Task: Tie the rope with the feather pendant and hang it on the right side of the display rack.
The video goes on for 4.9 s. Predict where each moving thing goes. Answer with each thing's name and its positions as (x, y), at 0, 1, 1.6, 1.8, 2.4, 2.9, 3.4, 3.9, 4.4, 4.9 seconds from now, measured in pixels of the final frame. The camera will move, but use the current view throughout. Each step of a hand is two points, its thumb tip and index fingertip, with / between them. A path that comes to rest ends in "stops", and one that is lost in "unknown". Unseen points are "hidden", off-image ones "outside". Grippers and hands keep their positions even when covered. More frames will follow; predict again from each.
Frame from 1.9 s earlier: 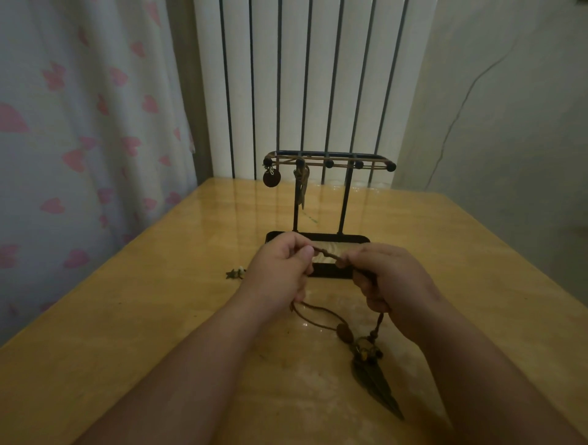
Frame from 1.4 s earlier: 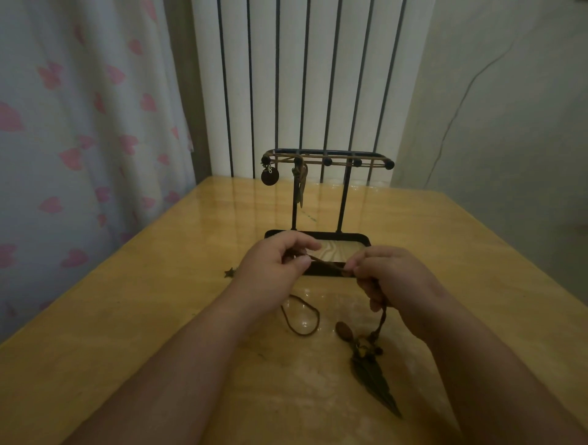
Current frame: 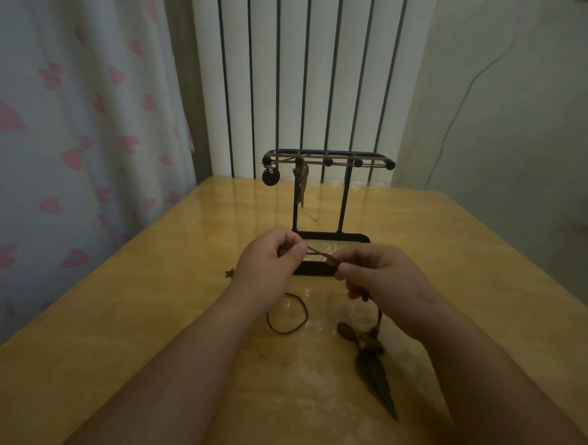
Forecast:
left hand: (303, 241)/(310, 248) (319, 246)/(330, 242) (329, 252)/(329, 254) (326, 253)/(329, 252) (324, 257)/(340, 250) (326, 258)/(339, 262) (322, 258)/(326, 257) (319, 253)/(324, 258) (323, 260)/(325, 263) (325, 278)/(327, 281)
right hand: (339, 263)/(326, 260) (335, 255)/(330, 254) (338, 248)/(333, 250) (338, 250)/(331, 256) (335, 258)/(328, 267) (332, 261)/(326, 268) (331, 256)/(321, 265) (330, 263)/(325, 263) (330, 261)/(330, 258) (324, 280)/(330, 280)

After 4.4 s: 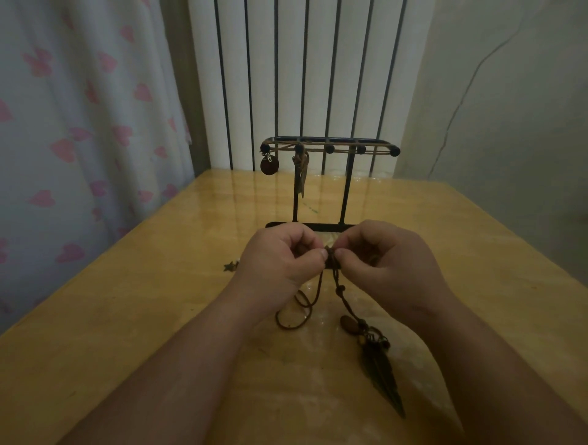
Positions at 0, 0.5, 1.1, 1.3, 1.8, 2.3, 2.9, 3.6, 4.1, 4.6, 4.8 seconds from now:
left hand: (325, 251)/(327, 254) (328, 270)/(330, 273) (328, 274)/(332, 279) (330, 270)/(337, 275) (329, 264)/(337, 273) (324, 256)/(325, 267) (321, 262)/(322, 268) (324, 256)/(330, 270) (326, 258)/(329, 263) (325, 262)/(333, 265) (326, 264)/(331, 266)
right hand: (333, 252)/(332, 249) (327, 272)/(333, 272) (325, 276)/(335, 277) (329, 276)/(333, 279) (332, 269)/(336, 274) (334, 253)/(331, 256) (321, 265)/(318, 262) (323, 265)/(327, 267) (324, 263)/(330, 265) stops

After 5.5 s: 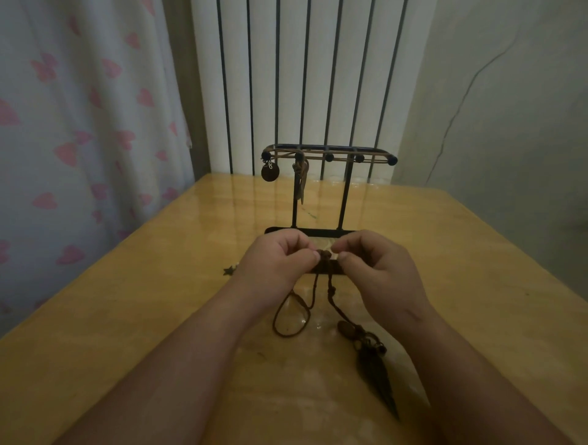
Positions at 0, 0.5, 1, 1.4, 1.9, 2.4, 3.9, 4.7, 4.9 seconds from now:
brown cord necklace with feather pendant: (367, 343) (369, 343) (367, 342) (367, 343) (366, 344) (356, 338) stops
left hand: (318, 252)/(321, 260) (314, 251)/(318, 262) (323, 253)/(326, 261) (313, 250)/(318, 266) (308, 249)/(309, 265) (288, 241)/(297, 245) (315, 252)/(324, 267) (295, 247)/(309, 241) (304, 256)/(320, 253)
right hand: (336, 251)/(329, 249) (331, 248)/(327, 255) (324, 256)/(325, 232) (337, 249)/(341, 227) (334, 254)/(332, 237) (325, 253)/(318, 251) (358, 240)/(353, 221) (392, 220)/(366, 226) (415, 216)/(390, 219)

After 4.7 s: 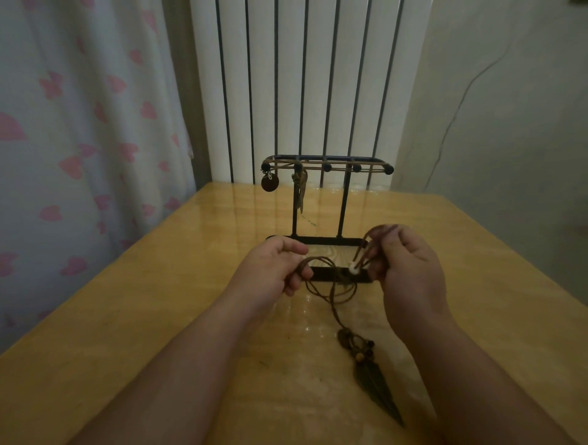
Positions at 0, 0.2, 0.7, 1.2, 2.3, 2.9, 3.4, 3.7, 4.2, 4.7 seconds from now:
left hand: (295, 256)/(308, 250) (304, 264)/(320, 261) (306, 253)/(321, 256) (289, 242)/(302, 241) (331, 283)/(334, 284) (326, 285)/(326, 286) (326, 284)/(325, 292) (324, 289)/(327, 296) (317, 273)/(329, 284) (320, 275)/(327, 287)
right hand: (389, 229)/(364, 235) (411, 224)/(387, 227) (349, 268)/(344, 233) (328, 278)/(314, 279) (329, 283)/(325, 283) (329, 282)/(320, 281) (324, 285)/(319, 281) (322, 288)/(321, 289) (330, 272)/(325, 281) (322, 278)/(318, 276)

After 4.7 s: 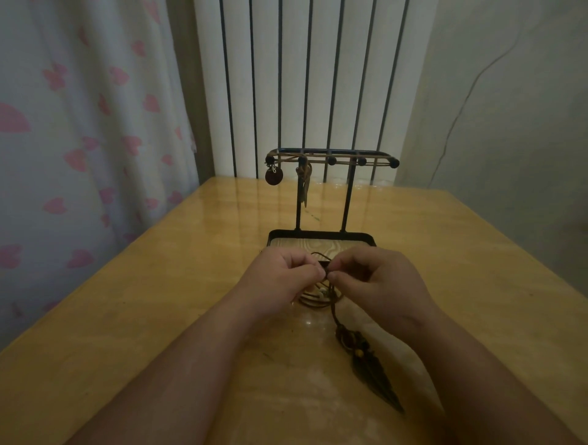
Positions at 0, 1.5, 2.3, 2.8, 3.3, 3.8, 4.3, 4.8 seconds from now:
brown cord necklace with feather pendant: (354, 343) (348, 343) (315, 322) (314, 324) (307, 315) (308, 316) (306, 314) (318, 315)
left hand: (324, 268)/(330, 281) (316, 274)/(323, 284) (307, 264)/(307, 258) (321, 269)/(333, 272) (318, 260)/(326, 282) (329, 284)/(334, 296) (318, 263)/(325, 282) (325, 266)/(335, 274)
right hand: (326, 272)/(322, 269) (344, 246)/(342, 255) (373, 243)/(367, 253) (397, 240)/(397, 226) (330, 271)/(320, 238) (418, 227)/(407, 239) (319, 279)/(308, 261) (374, 232)/(371, 251)

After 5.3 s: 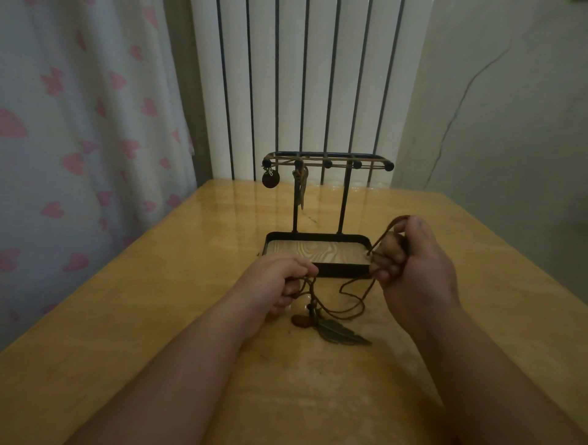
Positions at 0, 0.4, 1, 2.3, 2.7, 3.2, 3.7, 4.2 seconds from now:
brown cord necklace with feather pendant: (313, 314) (318, 310) (317, 310) (354, 341) stops
left hand: (300, 265)/(318, 268) (307, 266)/(316, 259) (303, 264)/(322, 256) (308, 269)/(312, 257) (308, 267)/(312, 260) (310, 268)/(314, 263) (310, 270)/(314, 266) (314, 271)/(321, 266)
right hand: (405, 219)/(393, 231) (381, 230)/(364, 236) (362, 248)/(363, 245) (335, 258)/(326, 258) (326, 264)/(319, 266) (321, 269)/(319, 270) (318, 274)/(316, 272) (317, 275)/(322, 276)

